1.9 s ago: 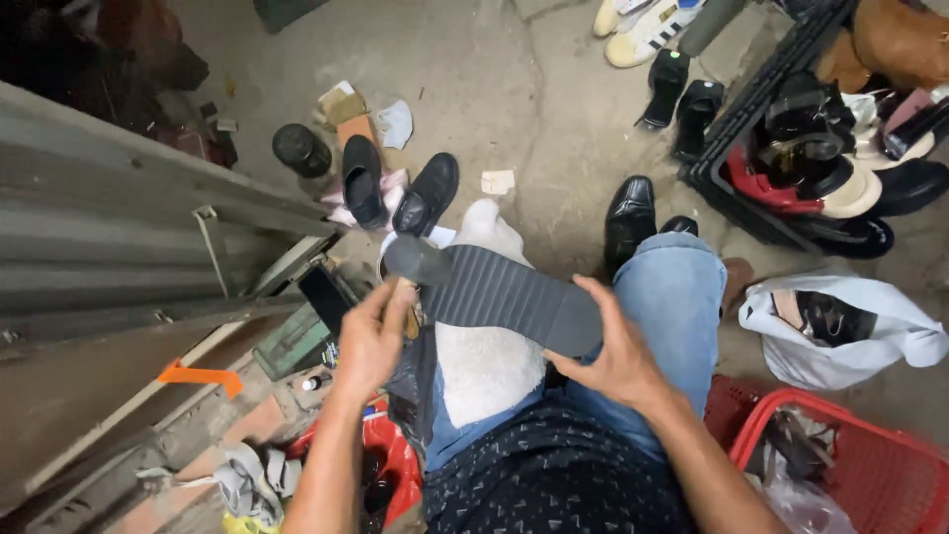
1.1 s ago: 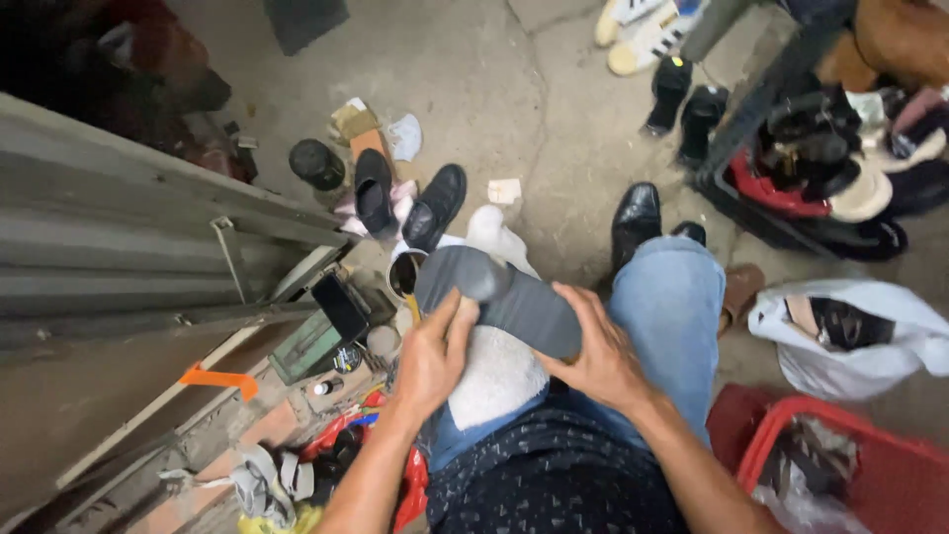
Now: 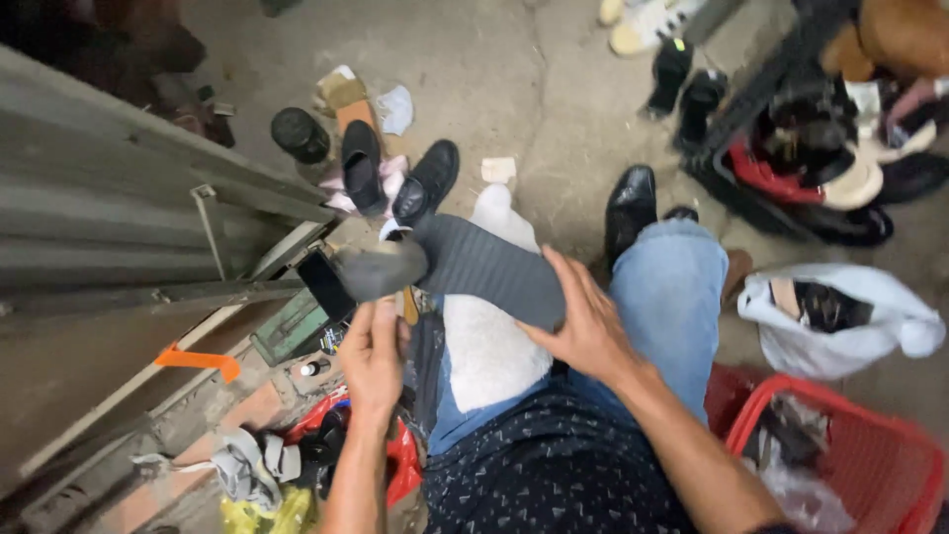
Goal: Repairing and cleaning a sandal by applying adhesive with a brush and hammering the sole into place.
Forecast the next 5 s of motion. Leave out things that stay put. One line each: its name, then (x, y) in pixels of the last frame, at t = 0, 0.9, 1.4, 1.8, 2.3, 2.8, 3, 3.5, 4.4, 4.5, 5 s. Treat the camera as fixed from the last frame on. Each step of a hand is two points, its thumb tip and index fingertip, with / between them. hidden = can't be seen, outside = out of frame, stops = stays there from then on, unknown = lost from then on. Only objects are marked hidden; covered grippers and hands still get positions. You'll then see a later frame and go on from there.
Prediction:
black strappy sandal: (486, 271) (477, 261) (466, 267) (466, 267) (467, 268) (480, 274) (471, 268) (488, 289) (488, 277) (490, 283) (523, 245)
rubber mallet with wooden handle: (383, 285) (442, 316) (455, 347) (489, 322) (470, 287) (449, 283) (262, 290) (411, 343) (412, 335) (423, 323) (450, 285)
left hand: (392, 306)/(409, 328) (433, 344)/(443, 380) (459, 366)/(464, 360) (481, 349)/(481, 366) (459, 319)/(449, 346) (436, 310)/(445, 330) (312, 319)/(351, 341) (417, 372)/(414, 399) (448, 362)/(430, 348) (463, 351)/(439, 336) (487, 319)/(466, 318)
right hand: (525, 328)/(548, 251) (494, 311)/(517, 241) (511, 319)/(515, 253) (505, 321)/(517, 260) (506, 325)/(520, 263) (511, 330)/(526, 261) (509, 324)/(526, 256) (507, 339)/(515, 267) (520, 407)/(485, 385) (541, 385)/(511, 371) (560, 277)/(564, 246)

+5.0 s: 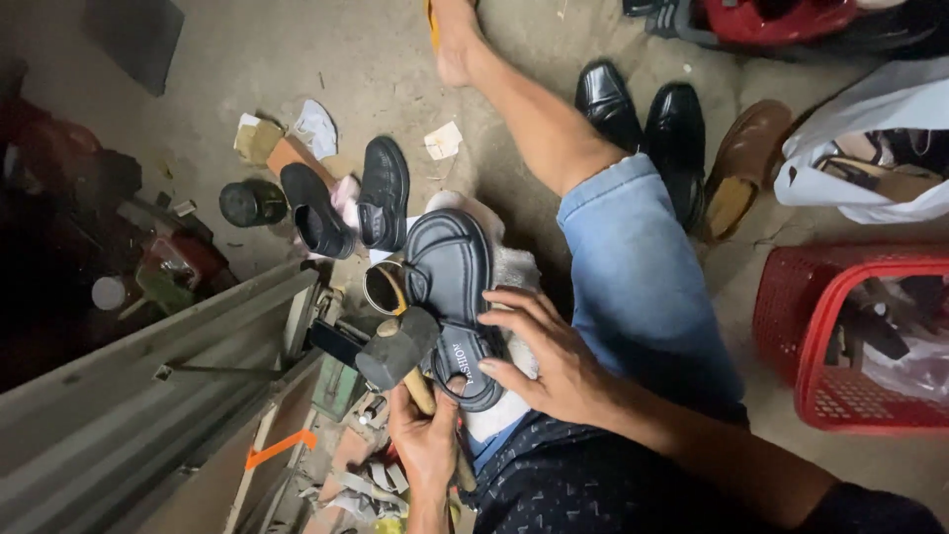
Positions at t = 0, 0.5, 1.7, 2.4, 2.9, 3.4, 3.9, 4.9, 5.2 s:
black strappy sandal: (452, 307) (487, 283) (456, 318) (452, 316) (449, 316) (453, 319) (452, 318) (438, 376) (438, 376)
rubber mallet with wooden handle: (406, 366) (425, 352) (412, 389) (411, 370) (439, 408) (416, 524) (450, 456) (355, 429) (376, 395)
left hand: (457, 383)/(436, 391) (467, 371)/(442, 356) (406, 412)/(421, 410) (407, 400)/(409, 404) (435, 447)/(442, 461) (433, 503)/(427, 488) (439, 478)/(437, 458) (374, 461)/(389, 445) (369, 437)/(375, 423)
right hand: (485, 361)/(481, 316) (498, 315)/(502, 307) (439, 280)/(455, 224) (437, 284)/(456, 228) (440, 283)/(456, 229) (445, 285)/(460, 231) (449, 283)/(464, 231) (409, 346)/(385, 260) (419, 342)/(384, 263)

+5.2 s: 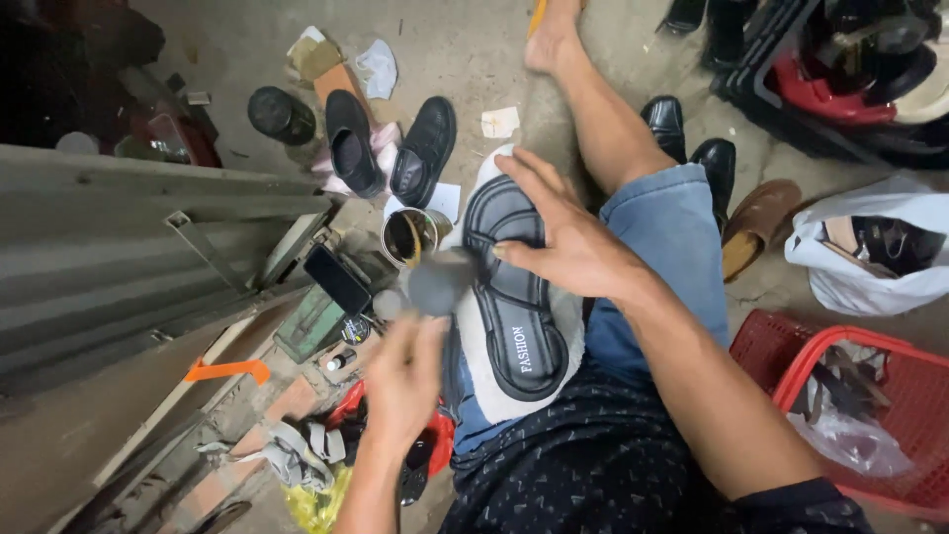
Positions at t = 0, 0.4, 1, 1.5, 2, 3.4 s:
black strappy sandal: (512, 289) (514, 282) (517, 308) (535, 325) (542, 315) (519, 289)
rubber mallet with wooden handle: (436, 295) (433, 280) (381, 271) (429, 256) (454, 253) (472, 268)
left hand: (419, 333)/(422, 325) (437, 307)/(446, 318) (397, 299)/(416, 305) (420, 290)/(423, 296) (450, 281)/(441, 248) (466, 296)/(469, 292)
right hand: (505, 250)/(499, 163) (498, 243)/(534, 152) (515, 256)/(516, 189) (524, 292)/(524, 217) (538, 307)/(537, 220) (549, 326)/(535, 267)

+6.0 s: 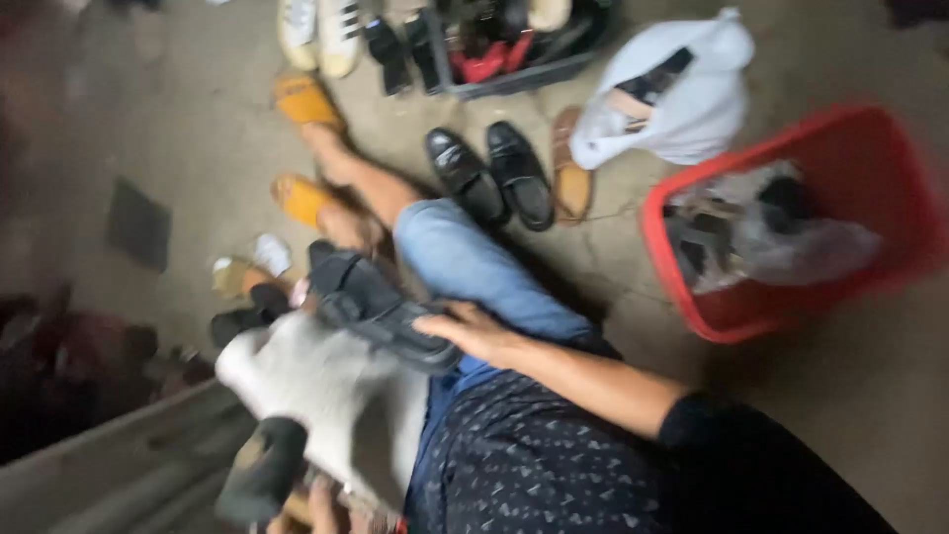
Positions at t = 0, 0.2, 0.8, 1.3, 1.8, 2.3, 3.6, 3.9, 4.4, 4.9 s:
black strappy sandal: (378, 309) (389, 288) (384, 297) (343, 364) (337, 370) (336, 366) (294, 394) (299, 399) (301, 400) (285, 407)
rubber mallet with wooden handle: (271, 481) (317, 430) (343, 401) (332, 421) (352, 389) (347, 395) (311, 420) (298, 425) (300, 430) (308, 408)
left hand: (332, 487)/(325, 480) (351, 441)/(348, 474) (363, 414)/(362, 431) (352, 410)/(355, 415) (369, 392)/(370, 394) (362, 407)/(362, 407) (320, 440)/(324, 454) (308, 436)/(320, 436) (314, 443)/(327, 457) (313, 428)/(321, 421)
right hand: (419, 322)/(408, 320) (429, 301)/(418, 296) (413, 310)/(416, 300) (346, 381)/(379, 342) (370, 416)/(355, 349) (375, 415)/(362, 347) (343, 407)/(312, 365) (351, 407)/(305, 371) (351, 415)/(308, 371) (339, 419)/(300, 373)

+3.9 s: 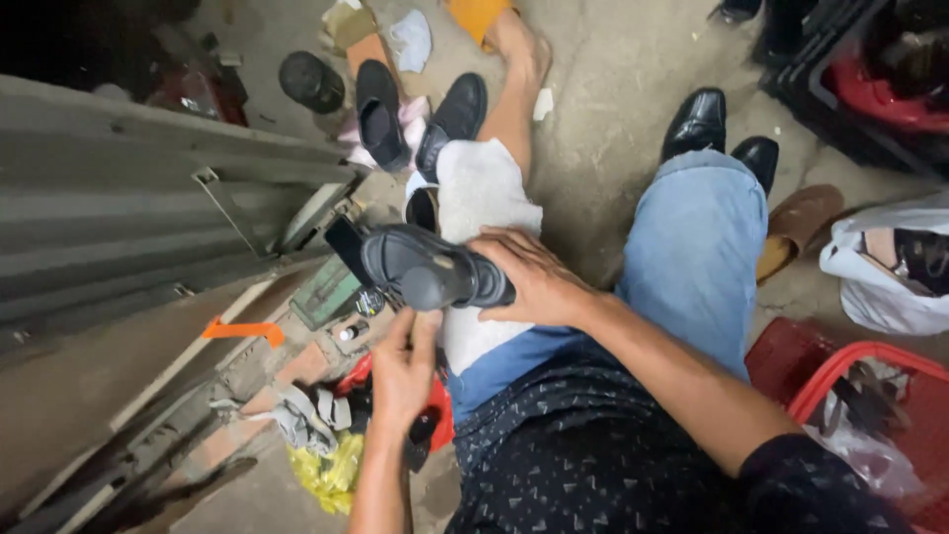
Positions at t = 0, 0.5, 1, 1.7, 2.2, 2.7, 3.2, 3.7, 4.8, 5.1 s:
black strappy sandal: (440, 268) (441, 270) (423, 265) (426, 264) (437, 261) (438, 257) (478, 259) (489, 262) (508, 268) (507, 267)
rubber mallet with wooden handle: (427, 295) (421, 299) (447, 286) (463, 338) (481, 335) (483, 316) (447, 335) (420, 322) (392, 239) (423, 232)
left hand: (434, 316)/(441, 322) (430, 324)/(431, 346) (444, 312)/(449, 307) (454, 361)/(454, 385) (469, 360)/(452, 393) (472, 344)/(462, 366) (448, 360)/(456, 375) (425, 345)/(436, 355) (402, 257)/(413, 272) (421, 243)/(428, 243)
right hand: (486, 318)/(471, 247) (481, 324)/(470, 248) (470, 321)/(463, 245) (478, 314)/(471, 246) (495, 307)/(487, 244) (486, 309)/(486, 245) (524, 318)/(535, 251) (534, 320)/(545, 253) (567, 325)/(557, 255) (565, 322)/(549, 251)

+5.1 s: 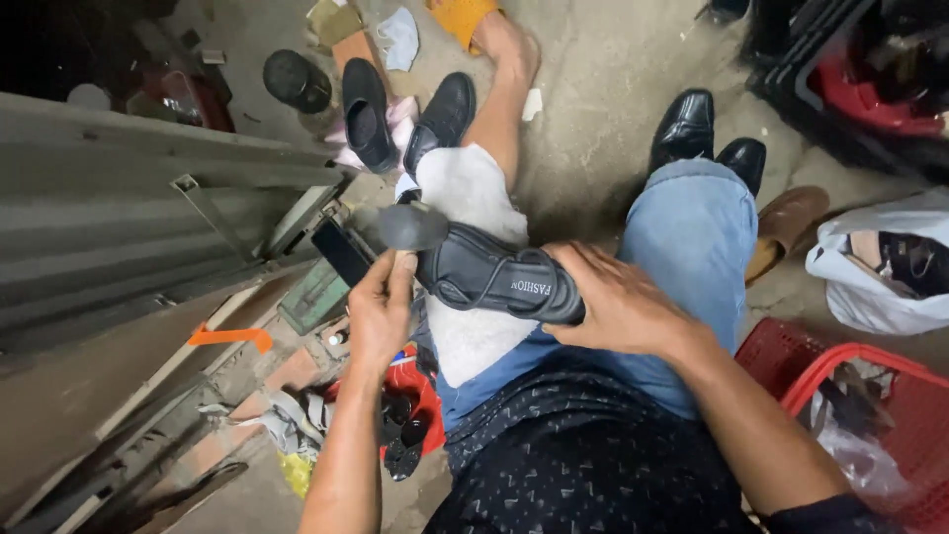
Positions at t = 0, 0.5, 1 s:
black strappy sandal: (495, 276) (480, 273) (456, 263)
rubber mallet with wooden handle: (409, 240) (419, 256) (364, 287)
left hand: (407, 252)/(415, 252) (419, 279)/(423, 297) (374, 310)/(390, 342)
right hand: (554, 331)/(537, 259) (526, 320)/(516, 253) (495, 326)/(505, 250)

